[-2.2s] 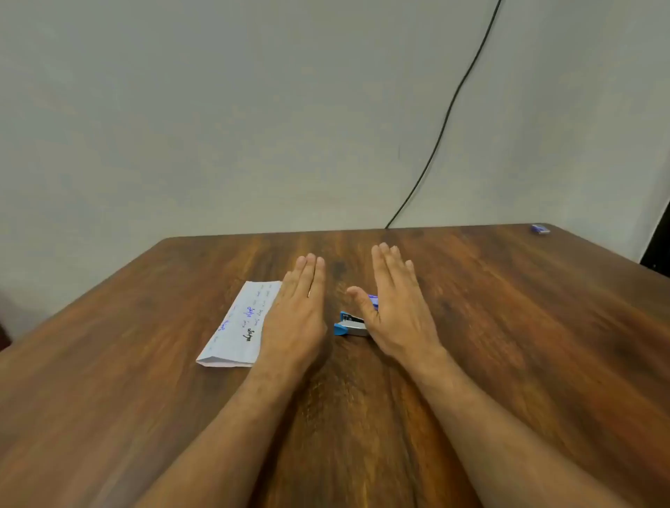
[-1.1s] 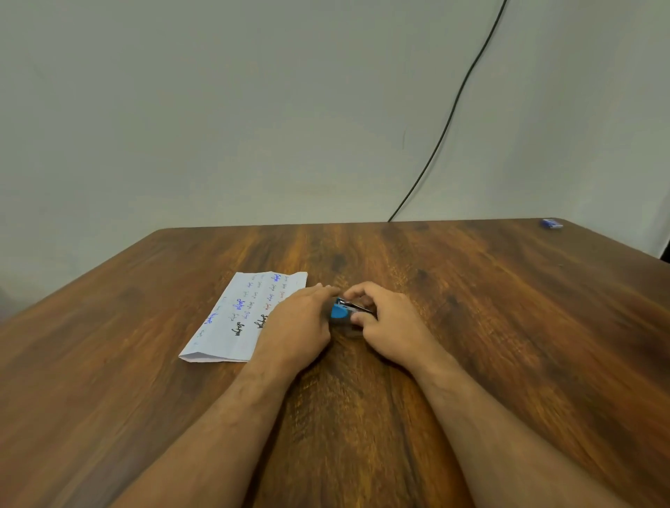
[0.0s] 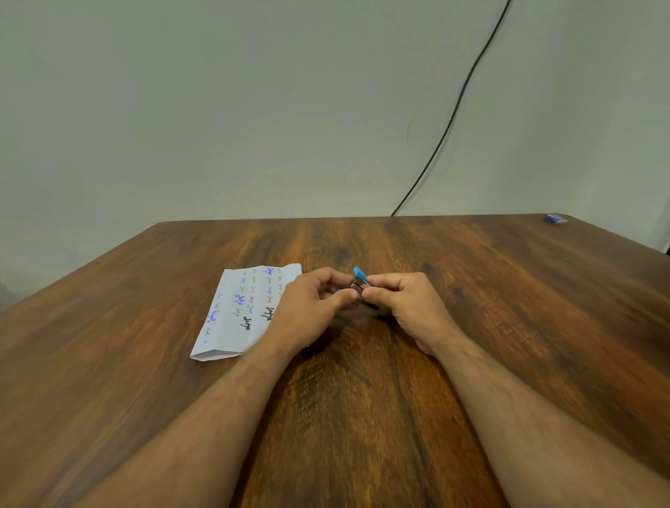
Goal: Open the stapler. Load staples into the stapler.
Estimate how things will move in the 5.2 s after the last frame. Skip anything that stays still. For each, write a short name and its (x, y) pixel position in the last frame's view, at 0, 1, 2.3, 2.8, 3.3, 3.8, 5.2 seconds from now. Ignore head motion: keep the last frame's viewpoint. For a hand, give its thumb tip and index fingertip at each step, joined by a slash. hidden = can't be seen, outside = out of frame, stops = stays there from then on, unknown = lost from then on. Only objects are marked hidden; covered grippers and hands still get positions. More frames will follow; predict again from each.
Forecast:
blue and metal stapler: (361, 288) (357, 298) (358, 295) (351, 294) (367, 302) (375, 303) (358, 305)
left hand: (353, 293)/(356, 286) (350, 285)/(357, 271) (344, 291)/(353, 285) (342, 292)/(347, 287) (331, 289)/(340, 284) (344, 294)/(345, 296) (349, 305)/(353, 300)
right hand: (363, 292)/(357, 281) (360, 293)/(357, 276) (352, 296)/(349, 285) (348, 298)/(343, 290) (380, 270)/(386, 252) (414, 291)/(418, 267) (361, 302)/(358, 309)

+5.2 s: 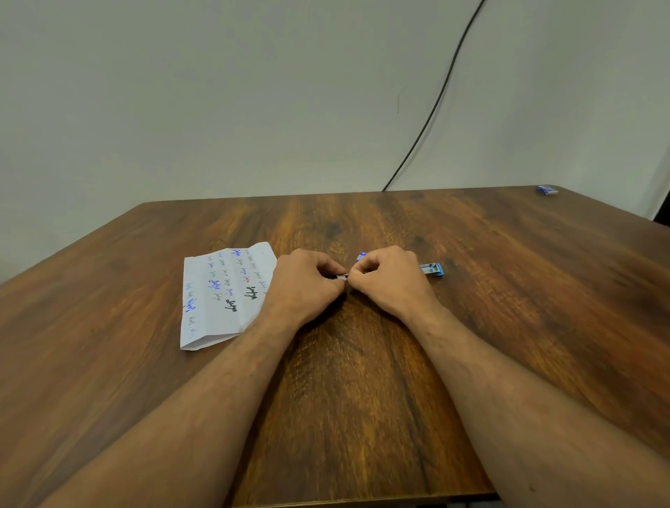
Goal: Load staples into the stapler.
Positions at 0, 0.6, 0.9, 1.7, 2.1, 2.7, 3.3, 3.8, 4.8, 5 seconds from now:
left hand: (342, 278)/(345, 273) (344, 275)/(346, 270) (344, 273)/(346, 266) (344, 274)/(345, 267) (342, 274)/(343, 266) (335, 277)/(335, 273) (333, 279)/(338, 245) (336, 268)/(346, 259) (339, 272)/(345, 272) (337, 265)/(345, 269)
right hand: (353, 275)/(350, 282) (372, 262)/(370, 280) (347, 257)/(368, 270) (354, 265)/(374, 267) (359, 266)/(375, 263) (375, 271)/(362, 259) (364, 267)/(355, 261) (370, 268)/(356, 257) (362, 259)/(361, 253) (365, 257)/(361, 250)

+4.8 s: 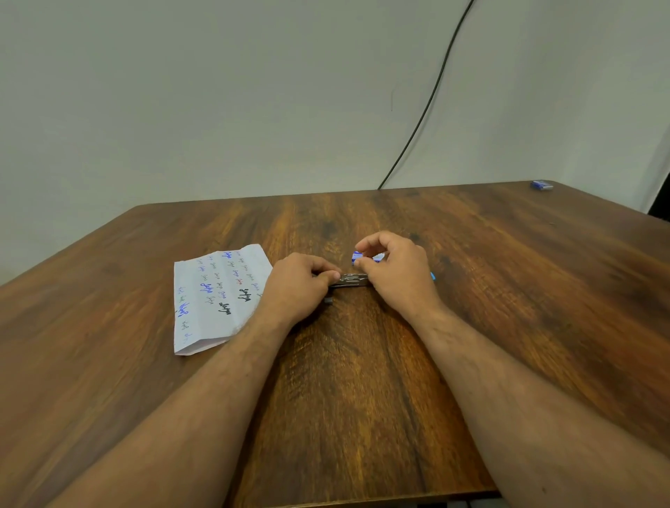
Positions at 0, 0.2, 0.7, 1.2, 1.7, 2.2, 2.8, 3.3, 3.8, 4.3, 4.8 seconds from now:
blue and metal stapler: (354, 280) (349, 281) (416, 276) (352, 281) (340, 285) stops
blue and white staple box: (366, 258) (366, 258) (366, 258) (366, 258) (366, 258) (369, 257) (355, 222) (342, 263) (320, 266) (339, 269) (331, 271)
small strip of staples: (329, 301) (329, 301) (328, 291) (328, 281) (383, 235) (385, 233) (385, 233) (365, 248) (360, 240) (352, 249) (350, 249)
left hand: (335, 271)/(341, 271) (332, 264)/(340, 268) (318, 264)/(337, 263) (319, 262)/(336, 260) (338, 267)/(349, 253) (349, 248)/(360, 229) (353, 236)/(349, 214) (340, 282)/(344, 251) (303, 255)/(338, 257) (312, 266)/(336, 255) (319, 278)/(336, 257)
right hand: (358, 257)/(356, 251) (360, 256)/(356, 249) (324, 302)/(321, 288) (331, 281)/(330, 279) (385, 233)/(384, 231) (387, 234)/(385, 232) (387, 235)/(384, 235) (368, 251)/(364, 253) (364, 242)/(358, 245) (352, 250)/(349, 250) (353, 250)/(349, 250)

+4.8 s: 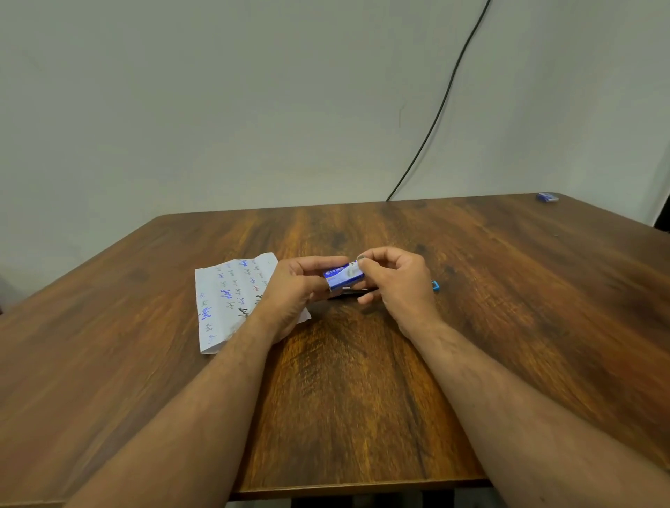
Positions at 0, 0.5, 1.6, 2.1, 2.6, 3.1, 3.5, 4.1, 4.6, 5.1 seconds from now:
blue and white staple box: (343, 275) (344, 274) (332, 271) (328, 269) (326, 270) (326, 273) (325, 274) (325, 273) (330, 278) (325, 271)
small strip of staples: (359, 258) (358, 259) (356, 261) (358, 260) (360, 260) (355, 270) (350, 277) (349, 275) (356, 266) (363, 256)
left hand: (330, 285)/(346, 265) (329, 266)/(347, 260) (339, 276)/(340, 263) (345, 278)/(340, 252) (343, 280)/(341, 263) (346, 283)/(344, 267) (345, 284)/(342, 267) (343, 285)/(344, 267) (350, 293)/(350, 276) (342, 281)/(342, 266)
right hand: (361, 259)/(357, 259) (358, 261)/(355, 259) (355, 265)/(354, 260) (356, 263)/(355, 259) (361, 261)/(358, 259) (358, 272)/(350, 270) (359, 272)/(358, 262) (357, 270)/(347, 271) (356, 281)/(347, 285) (369, 252)/(360, 252)

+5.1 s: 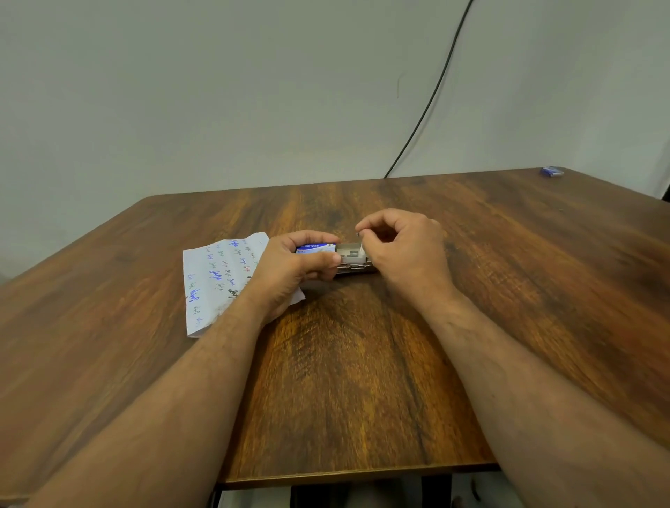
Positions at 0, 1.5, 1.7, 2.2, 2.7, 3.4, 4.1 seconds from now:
small strip of staples: (360, 233) (338, 254) (337, 253) hidden hidden (345, 245) (343, 237)
left hand: (338, 259)/(338, 244) (335, 274)/(331, 231) (342, 272)/(329, 229) (336, 268)/(331, 231) (337, 255)/(337, 229) (323, 250)/(334, 242) (310, 257)/(337, 236)
right hand: (366, 228)/(357, 228) (346, 249)/(336, 245) (344, 247)/(335, 243) (337, 249)/(326, 244) (352, 235)/(341, 228) (351, 239)/(337, 231) (356, 235)/(345, 232)

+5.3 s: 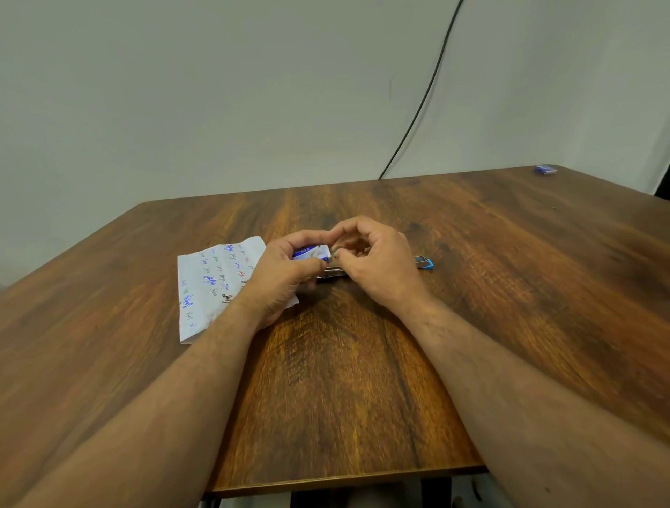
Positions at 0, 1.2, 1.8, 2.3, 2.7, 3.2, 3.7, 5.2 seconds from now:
blue and white staple box: (313, 253) (304, 251) (349, 244) (343, 251) stops
small strip of staples: (334, 251) (362, 237) (364, 230) (352, 242) (349, 246) (348, 266) hidden hidden
left hand: (326, 267)/(336, 240) (305, 259)/(321, 241) (351, 246)/(350, 235) (313, 280)/(333, 264) (335, 271)/(336, 264) (334, 271)/(338, 266) (335, 274)/(337, 270) (320, 279)/(339, 264)
right hand: (336, 250)/(328, 236) (369, 238)/(359, 227) (368, 231)/(365, 220) (358, 240)/(349, 232) (354, 245)/(343, 238) (355, 260)/(342, 256) (351, 262)/(335, 254) (363, 266)/(357, 245)

